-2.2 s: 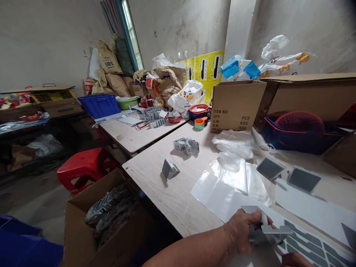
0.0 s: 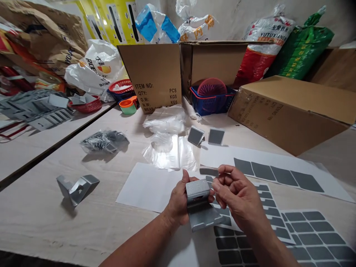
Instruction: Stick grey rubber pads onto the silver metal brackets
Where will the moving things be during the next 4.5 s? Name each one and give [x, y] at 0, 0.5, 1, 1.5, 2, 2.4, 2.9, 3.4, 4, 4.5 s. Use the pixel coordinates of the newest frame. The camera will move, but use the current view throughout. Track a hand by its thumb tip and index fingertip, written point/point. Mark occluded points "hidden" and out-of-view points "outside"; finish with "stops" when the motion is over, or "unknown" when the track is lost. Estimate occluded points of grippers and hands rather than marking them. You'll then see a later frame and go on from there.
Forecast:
small oblong grey rubber pad: [209, 172] [204, 182] [200, 186] stops
left hand: [186, 170]/[199, 187] [187, 169]/[200, 187] [185, 170]/[199, 189] [185, 170]/[199, 189] [186, 171]/[200, 189] [186, 171]/[201, 190] [185, 172]/[203, 191] [199, 192]/[208, 193] [200, 191]/[207, 194] [199, 189]/[205, 195]
right hand: [215, 182]/[217, 176] [215, 184]/[215, 184] [211, 186]/[210, 186] [210, 185]/[209, 187] [210, 187]/[210, 191] stops

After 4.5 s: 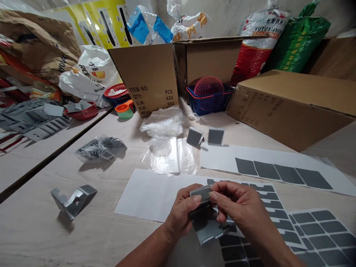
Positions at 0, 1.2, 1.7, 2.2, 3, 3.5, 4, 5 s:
silver metal bracket: [205, 216] [205, 219] [207, 223] [207, 224] [207, 226] [204, 223] [205, 223] [202, 215]
small oblong grey rubber pad: [201, 194] [201, 195] [203, 199] [202, 200] [202, 205] [200, 199] [202, 199] [200, 193]
left hand: [200, 197]/[207, 202] [198, 198]/[207, 204] [198, 204]/[206, 197] [198, 207]/[209, 201] [200, 209]/[209, 214] [195, 197]/[213, 209] [197, 198]/[210, 207] [193, 191]/[202, 201]
right hand: [212, 193]/[212, 197] [211, 198]/[211, 204] [217, 197]/[217, 206] [217, 199]/[219, 209] [215, 203]/[220, 208] [220, 184]/[222, 196] [214, 190]/[212, 197] [209, 187]/[210, 194]

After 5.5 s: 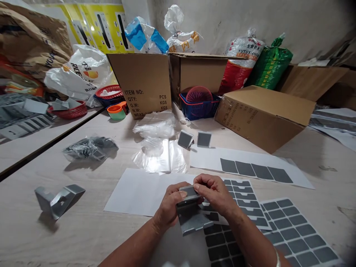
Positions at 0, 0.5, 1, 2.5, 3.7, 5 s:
silver metal bracket: [191, 210] [192, 204] [193, 196] [193, 195] [191, 191] [196, 198]
small oblong grey rubber pad: [189, 191] [188, 188] [192, 182] [193, 180] [189, 177] [197, 181]
left hand: [187, 193]/[194, 196] [188, 185]/[186, 195] [187, 186]/[194, 186] [191, 187]/[198, 185] [187, 181]/[198, 181] [196, 191]/[201, 190]
right hand: [194, 185]/[195, 191] [195, 183]/[196, 189] [200, 177]/[201, 182] [201, 172]/[200, 182] [199, 174]/[195, 176] [193, 182]/[199, 186]

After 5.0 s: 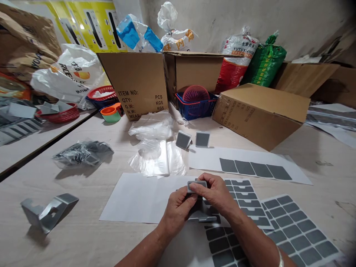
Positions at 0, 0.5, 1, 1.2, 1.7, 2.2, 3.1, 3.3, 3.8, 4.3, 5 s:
silver metal bracket: [197, 202] [186, 185] [179, 192] [178, 182] [181, 189] [168, 185] [177, 180] [180, 181] stops
small oblong grey rubber pad: [197, 184] [182, 172] [175, 179] [177, 169] [171, 171] [166, 173] hidden hidden hidden hidden hidden
left hand: [197, 194]/[202, 193] [183, 182]/[187, 175] [175, 188]/[173, 171] [170, 185]/[176, 175] [173, 192]/[172, 170] [157, 175]/[179, 176] [173, 179]/[176, 176] [175, 178]/[179, 175] [178, 180]/[181, 178] stops
right hand: [193, 185]/[199, 189] [197, 194]/[195, 177] [198, 200]/[188, 204] [194, 195]/[187, 195] [196, 176]/[193, 178] [191, 183]/[188, 183] [205, 147]/[201, 149] [238, 138]/[231, 137] [226, 161]/[226, 159] [221, 161]/[220, 157] [221, 162]/[221, 158]

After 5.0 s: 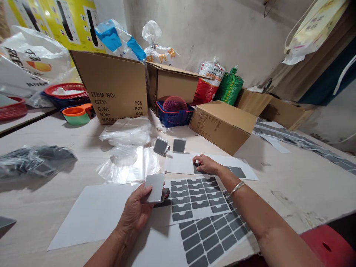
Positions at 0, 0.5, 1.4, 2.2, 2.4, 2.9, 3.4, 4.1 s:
silver metal bracket: [156, 188] [156, 190] [179, 176] [176, 185] [170, 194] [169, 200] stops
large square grey rubber pad: [198, 168] [198, 168] [210, 167] [216, 176] [199, 196] [183, 212] [170, 207] [170, 206]
left hand: [152, 187]/[155, 181] [153, 187]/[158, 180] [176, 172]/[181, 170] [174, 180]/[174, 174] [167, 189]/[170, 182] [166, 210]/[173, 186] [163, 196]/[174, 187] [165, 197]/[175, 188]
right hand: [195, 167]/[195, 164] [197, 169]/[194, 161] [210, 157]/[209, 158] [226, 165]/[225, 167] [211, 179]/[211, 181] [197, 191]/[198, 196] [185, 188]/[186, 193] [184, 188]/[186, 194]

